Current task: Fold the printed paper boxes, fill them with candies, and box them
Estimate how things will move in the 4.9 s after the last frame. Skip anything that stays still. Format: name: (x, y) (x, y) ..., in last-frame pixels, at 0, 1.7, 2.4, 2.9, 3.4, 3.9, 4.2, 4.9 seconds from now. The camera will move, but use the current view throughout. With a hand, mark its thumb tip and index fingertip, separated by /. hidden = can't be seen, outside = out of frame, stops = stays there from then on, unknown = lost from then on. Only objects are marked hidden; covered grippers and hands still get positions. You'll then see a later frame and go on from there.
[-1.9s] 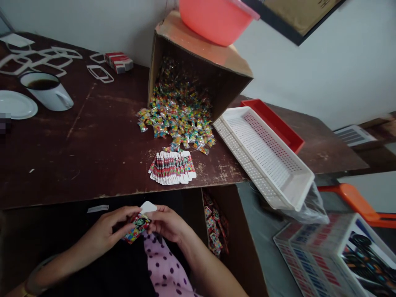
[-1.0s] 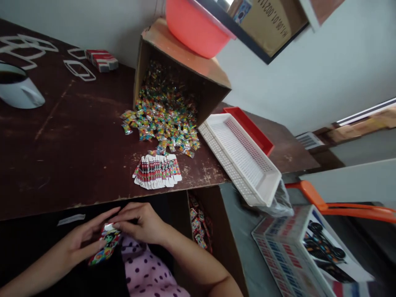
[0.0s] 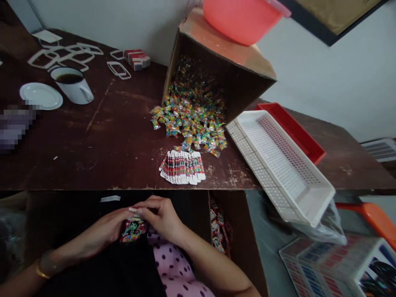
colorful printed paper candy box: (133, 228) (151, 199) hidden hidden (224, 224) hidden hidden hidden
colorful printed paper candy box: (197, 166) (197, 166) (197, 166) (197, 166) (197, 166) (195, 170) (152, 191) (146, 214)
left hand: (135, 210)/(145, 213) (154, 207)/(160, 189) unknown
right hand: (135, 213)/(130, 207) (151, 188)/(158, 188) unknown

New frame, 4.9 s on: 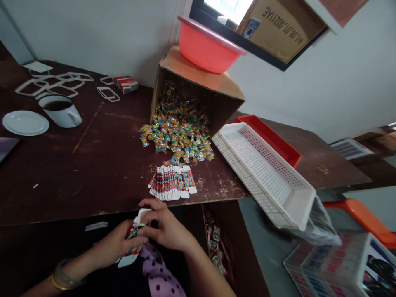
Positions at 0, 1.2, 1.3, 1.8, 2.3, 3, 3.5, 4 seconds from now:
colorful printed paper candy box: (134, 238) (133, 237) (133, 242) (118, 265) (121, 260) (116, 256) (119, 231) (122, 210)
small clear packet of candies: hidden hidden hidden hidden hidden hidden (164, 148) (127, 205)
left hand: (147, 239)/(145, 232) (136, 228)/(136, 214) (135, 234)/(139, 223) (121, 238)/(129, 217) (123, 251)/(134, 225) (124, 243)/(132, 219) unknown
right hand: (139, 236)/(140, 231) (147, 220)/(145, 225) (148, 222)/(143, 230) (124, 244)/(114, 242) (126, 239)/(122, 236) (135, 217)/(129, 213) (160, 153)/(158, 151) (125, 194)/(124, 195)

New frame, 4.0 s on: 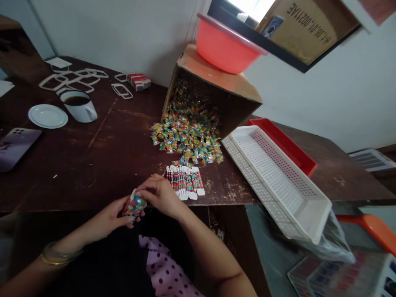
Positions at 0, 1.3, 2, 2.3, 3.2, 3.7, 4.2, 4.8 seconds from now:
colorful printed paper candy box: (134, 206) (127, 222) (156, 228) hidden hidden hidden hidden hidden
colorful printed paper candy box: (197, 180) (197, 180) (197, 180) (197, 180) (138, 228) (142, 240) (142, 226) (143, 229)
left hand: (137, 215)/(142, 203) (130, 216)/(138, 212) (156, 215)/(164, 212) (154, 209)/(162, 211) (154, 222)/(151, 224) (151, 237)/(154, 233) (154, 226)/(149, 228) (151, 230)/(152, 226)
right hand: (139, 191)/(138, 192) (131, 208)/(126, 205) (166, 217)/(165, 208) (227, 213)/(222, 213) (154, 219)/(150, 207) (148, 234)/(147, 228) (154, 228)/(156, 224) (153, 228)/(158, 209)

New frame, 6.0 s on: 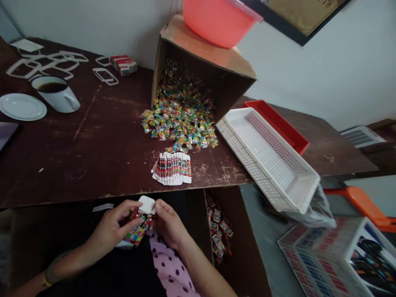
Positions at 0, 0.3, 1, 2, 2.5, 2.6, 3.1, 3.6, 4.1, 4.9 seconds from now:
colorful printed paper candy box: (139, 224) (132, 233) (125, 229) hidden hidden hidden (163, 228) (154, 224) (144, 215) hidden
left hand: (142, 218)/(142, 207) (135, 215)/(140, 201) (130, 220)/(137, 201) unknown
right hand: (155, 206)/(155, 211) (136, 225)/(135, 216) (130, 227)/(121, 222) unknown

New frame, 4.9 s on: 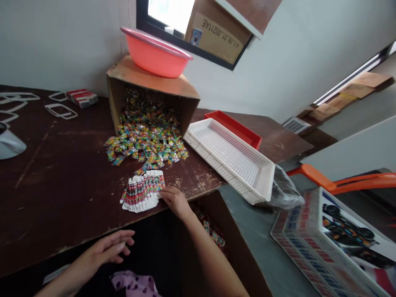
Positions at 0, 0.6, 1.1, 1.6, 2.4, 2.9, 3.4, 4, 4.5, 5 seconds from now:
colorful printed paper candy box: (160, 183) (113, 247) (117, 242) (120, 260) (106, 287) (92, 292) (94, 248) (116, 242) (110, 248) (111, 250)
left hand: (124, 238)/(133, 232) (123, 241)/(125, 239) (125, 238)/(122, 233) (119, 265)/(122, 244) (104, 269)/(119, 246) (103, 275)/(117, 245) (96, 244)/(103, 232) (119, 242)/(123, 223) (111, 233)/(122, 234) (112, 241)/(121, 233)
right hand: (160, 195)/(156, 193) (113, 247)/(118, 234) (125, 239)/(127, 225) (132, 243)/(133, 245) (109, 263)/(101, 264) (132, 218)/(125, 206) (166, 194)/(171, 180) (124, 232)/(119, 232) (119, 241)/(115, 229) (116, 238)/(112, 232)

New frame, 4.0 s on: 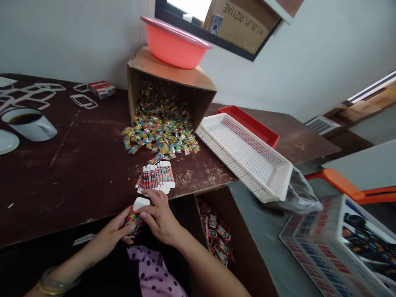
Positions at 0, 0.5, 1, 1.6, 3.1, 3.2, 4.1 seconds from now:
colorful printed paper candy box: (167, 173) (167, 173) (167, 173) (167, 173) (133, 230) (135, 226) (126, 257)
left hand: (137, 220)/(139, 204) (131, 211)/(139, 214) (131, 218)/(138, 213) (143, 219)/(151, 216) unknown
right hand: (142, 212)/(137, 211) (139, 218)/(134, 208) (135, 216)/(131, 210) (203, 212)/(198, 211) (138, 229)/(136, 223) (140, 223)/(138, 217) (133, 233)/(126, 235)

